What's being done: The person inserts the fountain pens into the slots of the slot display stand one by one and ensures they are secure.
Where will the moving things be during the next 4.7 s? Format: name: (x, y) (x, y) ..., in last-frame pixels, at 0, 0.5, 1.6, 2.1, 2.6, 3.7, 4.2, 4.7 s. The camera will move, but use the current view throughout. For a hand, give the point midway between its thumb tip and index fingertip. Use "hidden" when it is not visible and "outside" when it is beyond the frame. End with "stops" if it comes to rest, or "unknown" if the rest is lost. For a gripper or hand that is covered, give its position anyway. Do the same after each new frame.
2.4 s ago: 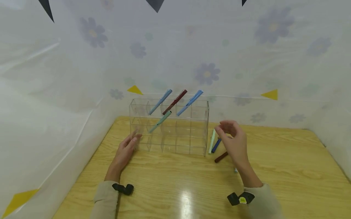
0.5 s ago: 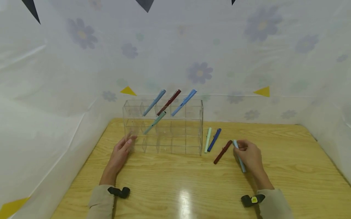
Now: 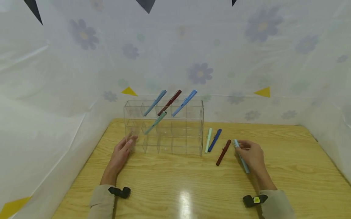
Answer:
pale blue fountain pen: (241, 156) (243, 150) (226, 143) (211, 132) (202, 124) (178, 114) (170, 119) (166, 125)
right hand: (239, 145) (246, 136) (239, 129) (227, 120) (217, 112) (194, 104) (184, 109) (179, 113)

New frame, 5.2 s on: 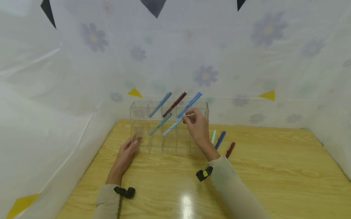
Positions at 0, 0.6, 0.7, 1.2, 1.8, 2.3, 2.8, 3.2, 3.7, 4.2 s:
dark red fountain pen: (230, 151) (230, 151) (230, 151) (230, 151) (230, 151) (230, 151) (231, 155) (234, 154) (237, 157) (234, 154)
right hand: (185, 115) (190, 116) (192, 116) (214, 122) (230, 130) (235, 138) (231, 142) (231, 144) (233, 146) (233, 141)

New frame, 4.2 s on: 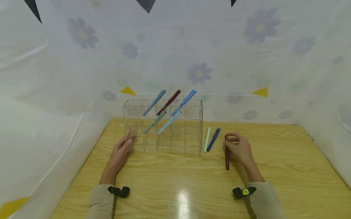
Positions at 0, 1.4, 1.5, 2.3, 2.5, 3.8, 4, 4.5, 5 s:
dark red fountain pen: (227, 152) (219, 141) (219, 140) (213, 132) (209, 126) (186, 116) (183, 120) (182, 123) (184, 123)
right hand: (227, 138) (228, 127) (228, 126) (223, 119) (219, 114) (197, 106) (193, 109) (192, 112) (193, 114)

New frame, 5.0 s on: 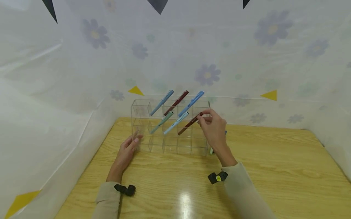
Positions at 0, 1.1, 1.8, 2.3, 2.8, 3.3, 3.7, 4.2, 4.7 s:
dark blue fountain pen: (225, 133) (225, 133) (225, 133) (225, 140) (228, 142) (229, 142) (231, 139) (234, 132) (241, 130)
right hand: (201, 115) (228, 123) (226, 131) (222, 134) (224, 136) (225, 135) (227, 132) (233, 123) (237, 119)

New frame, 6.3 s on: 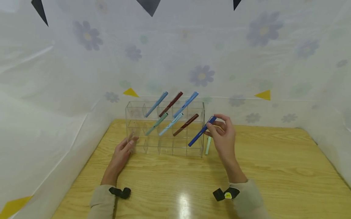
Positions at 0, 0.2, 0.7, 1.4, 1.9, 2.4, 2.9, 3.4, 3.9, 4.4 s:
dark blue fountain pen: (202, 131) (198, 131) (181, 130) (164, 135) (158, 137) (156, 142) stops
right hand: (212, 120) (208, 120) (192, 120) (173, 127) (167, 131) (164, 134) (166, 135) (175, 133) (189, 127) (210, 122)

